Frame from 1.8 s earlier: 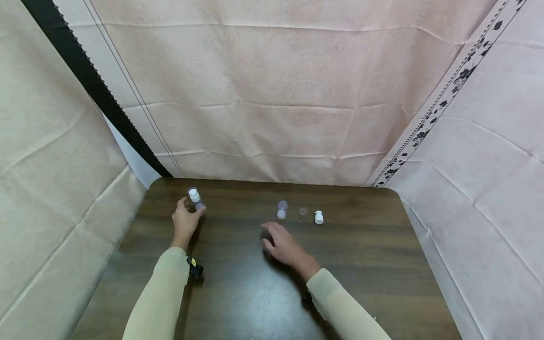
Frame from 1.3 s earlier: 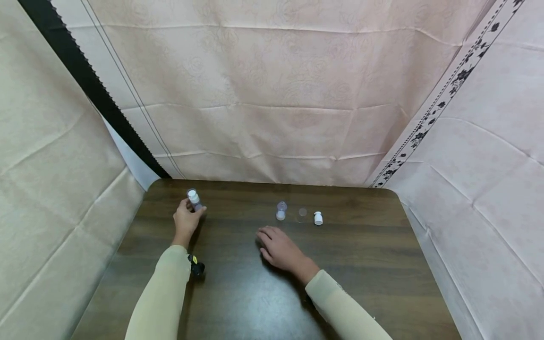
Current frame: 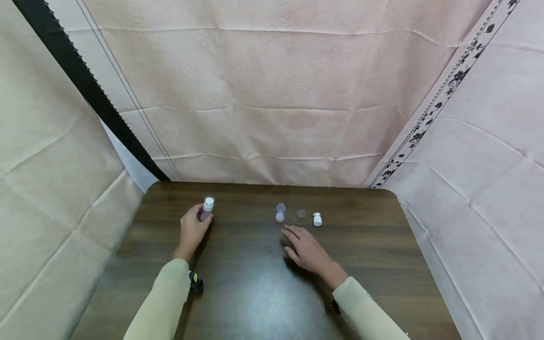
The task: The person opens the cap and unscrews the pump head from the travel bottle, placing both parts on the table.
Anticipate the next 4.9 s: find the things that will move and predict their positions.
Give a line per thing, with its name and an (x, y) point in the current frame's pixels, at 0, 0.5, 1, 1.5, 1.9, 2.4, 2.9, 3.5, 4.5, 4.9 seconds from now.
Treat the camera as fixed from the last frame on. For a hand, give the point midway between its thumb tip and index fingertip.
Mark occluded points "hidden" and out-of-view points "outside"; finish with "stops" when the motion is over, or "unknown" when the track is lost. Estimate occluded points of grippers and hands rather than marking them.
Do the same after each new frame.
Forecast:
clear plastic travel bottle: (205, 214) (218, 221) (240, 228) (263, 233) (279, 236) (288, 238) (289, 238) (278, 237) (270, 235) (271, 235)
white pump head: (208, 204) (229, 213) (254, 222) (278, 230) (293, 235) (301, 237) (301, 237) (292, 236) (285, 232) (285, 231)
clear plastic cap: (209, 200) (233, 210) (259, 221) (284, 228) (298, 235) (307, 237) (309, 238) (312, 236) (301, 234) (300, 238)
left hand: (206, 211) (222, 218) (244, 226) (265, 232) (278, 235) (285, 236) (287, 238) (280, 237) (272, 234) (273, 235)
right hand: (281, 239) (298, 233) (304, 233) (301, 233) (297, 232) (299, 236) (300, 237) (307, 236) (299, 234) (296, 237)

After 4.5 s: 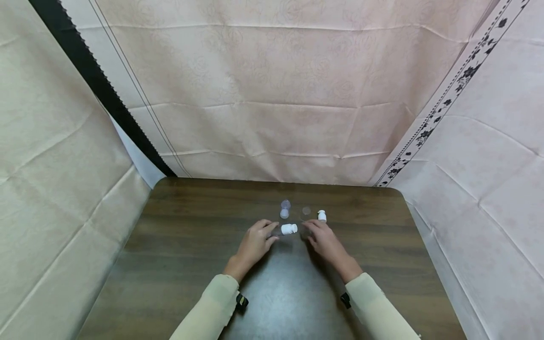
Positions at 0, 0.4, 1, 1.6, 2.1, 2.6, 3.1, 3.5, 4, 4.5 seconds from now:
clear plastic travel bottle: (275, 231) (276, 232) (280, 232) (291, 234) (292, 234) (292, 234) (292, 234) (290, 236) (291, 233) (295, 235)
white pump head: (289, 229) (289, 228) (294, 229) (303, 231) stops
left hand: (277, 231) (277, 231) (281, 232) (289, 232) (291, 233) stops

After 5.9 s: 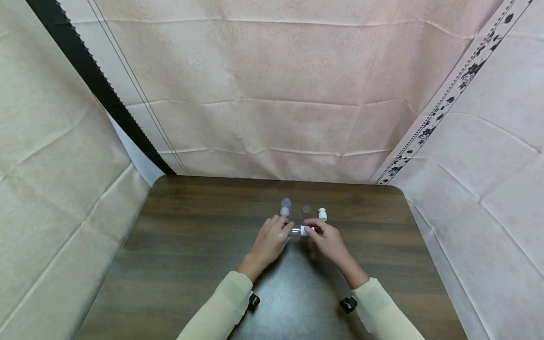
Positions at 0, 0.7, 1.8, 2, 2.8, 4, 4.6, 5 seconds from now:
white pump head: (305, 230) (308, 229) (308, 231) (309, 232) (310, 229) (323, 223) (326, 231) (326, 235)
right hand: (302, 226) (302, 229) (302, 233) (303, 232) (305, 229) (321, 223) (324, 229) (324, 233)

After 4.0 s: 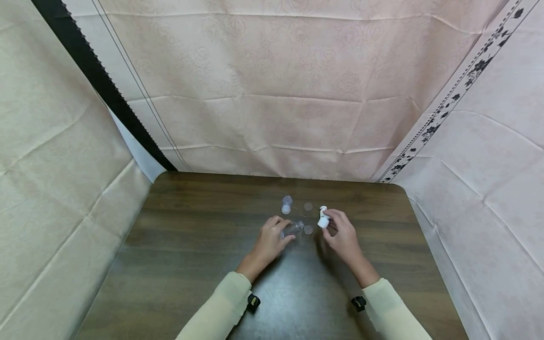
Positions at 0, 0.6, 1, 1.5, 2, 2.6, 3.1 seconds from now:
clear plastic travel bottle: (292, 230) (288, 227) (287, 227) stops
white pump head: (324, 221) (327, 229) (327, 233) stops
left hand: (291, 230) (287, 229) (286, 228) (285, 225) stops
right hand: (322, 221) (325, 228) (325, 231) stops

